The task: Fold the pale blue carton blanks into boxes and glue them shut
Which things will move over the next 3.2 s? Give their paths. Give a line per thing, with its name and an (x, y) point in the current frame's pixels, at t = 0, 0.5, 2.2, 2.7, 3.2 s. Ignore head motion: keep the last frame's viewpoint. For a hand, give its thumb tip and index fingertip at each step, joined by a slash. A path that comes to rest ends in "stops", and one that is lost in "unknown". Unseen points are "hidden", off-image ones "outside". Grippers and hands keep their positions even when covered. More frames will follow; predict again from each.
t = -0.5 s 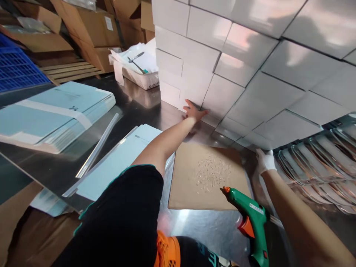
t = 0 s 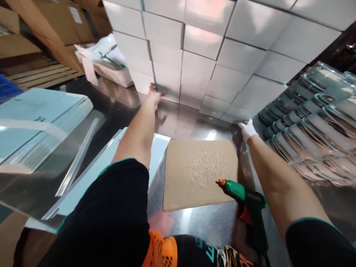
stack of folded boxes: (209, 59) (227, 55) stops
brown cardboard mat: (200, 173) (200, 173) (226, 198) (225, 217) (227, 227)
green hot glue gun: (246, 200) (246, 200) (246, 200) (244, 193) (240, 189)
right hand: (237, 123)/(243, 115) (258, 128)/(259, 120) outside (262, 246)/(273, 223) (267, 258)/(261, 241)

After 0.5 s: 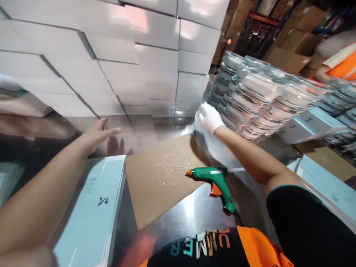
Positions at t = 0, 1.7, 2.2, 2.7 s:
brown cardboard mat: (164, 174) (190, 178) (193, 192) (195, 198)
green hot glue gun: (214, 180) (214, 180) (214, 170) (209, 169)
left hand: (121, 126)/(107, 119) (172, 199)/(168, 171) (174, 210)/(173, 174) (173, 198)/(168, 180)
right hand: (201, 113)/(200, 107) (310, 131)/(302, 126) (229, 202)/(232, 181) (233, 208)/(228, 199)

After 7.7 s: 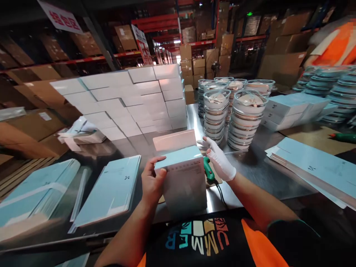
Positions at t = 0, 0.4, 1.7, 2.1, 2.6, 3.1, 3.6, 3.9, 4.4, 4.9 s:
green hot glue gun: (208, 169) (208, 169) (208, 169) (208, 169) (208, 169) (208, 169) (201, 164) (202, 162) (205, 158) (209, 153)
pale blue carton: (182, 178) (187, 179) hidden (174, 159) (197, 170) (184, 176) (179, 185) (173, 181) (175, 175) (178, 176)
lidded glass container: (250, 102) (250, 102) (257, 104) (264, 82) (200, 152) (182, 169) hidden hidden hidden hidden
left hand: (164, 168)/(163, 160) (173, 177)/(163, 166) unknown
right hand: (202, 148)/(200, 141) (200, 178)/(199, 163) (244, 113)/(250, 99) (270, 87)/(268, 86) (206, 148)/(204, 140) (195, 171)/(192, 159) (203, 170)/(206, 165) (208, 174)/(206, 169) unknown

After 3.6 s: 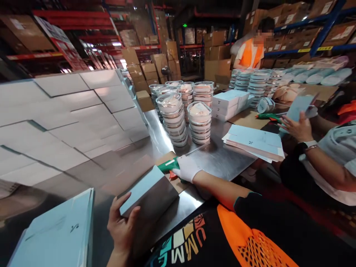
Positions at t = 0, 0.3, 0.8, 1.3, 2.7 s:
green hot glue gun: (169, 166) (170, 163) (170, 158) (172, 153) (161, 165)
pale blue carton: (149, 197) (139, 195) (139, 189) (143, 188) (142, 194)
left hand: (136, 201)/(128, 196) (120, 203)/(117, 195) (131, 190)/(126, 184) (133, 190)/(127, 184) (130, 203)/(132, 191)

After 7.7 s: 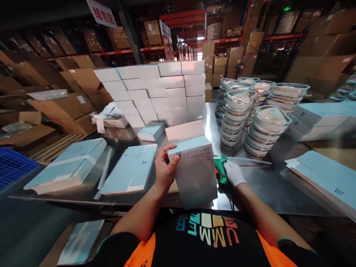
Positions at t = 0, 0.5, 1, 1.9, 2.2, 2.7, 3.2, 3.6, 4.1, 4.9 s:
green hot glue gun: hidden (226, 181) (226, 181) (226, 181) (226, 181) (226, 181) (226, 181) (217, 171) (212, 165) (220, 165)
pale blue carton: (194, 169) (203, 172) (200, 165) (186, 136) (237, 135) (211, 146) (203, 170) (199, 173) (171, 169) (191, 167)
lidded glass container: (240, 98) (240, 98) (240, 98) (251, 84) (261, 93) (286, 117) (202, 165) hidden hidden hidden
short stack of glass containers: (238, 112) (238, 112) (238, 112) (243, 102) (241, 121) (236, 151) stops
left hand: (179, 155)/(175, 147) (193, 163)/(184, 153) (196, 170)/(197, 160) (181, 161)/(175, 149) (215, 157)/(222, 152) (199, 167)/(190, 151) (198, 190)/(189, 174) (196, 184)/(187, 168) (161, 174)/(157, 164) (187, 167)/(182, 159)

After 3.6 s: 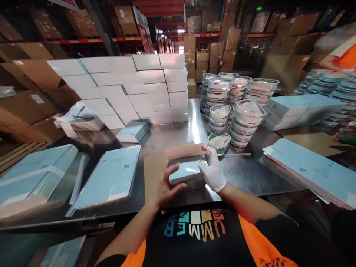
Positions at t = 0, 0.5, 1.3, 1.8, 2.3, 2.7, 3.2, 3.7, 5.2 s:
green hot glue gun: (203, 165) (199, 160) (209, 158) (207, 160) stops
pale blue carton: (186, 169) (157, 169) (178, 165) (180, 167) (181, 171) (182, 171) (179, 171) (159, 143) (149, 128)
pale blue carton: hidden hidden hidden hidden hidden hidden hidden (104, 169) (116, 169)
left hand: (183, 181)/(173, 166) (145, 176)/(141, 166) (172, 166)/(168, 158) (173, 169)/(168, 159) (167, 168)/(168, 159) (169, 173)/(161, 160) (169, 172)/(172, 170) (155, 134)/(146, 126) (115, 163)/(97, 166)
right hand: (199, 158)/(199, 147) (202, 172)/(207, 159) (199, 164)/(202, 162) unknown

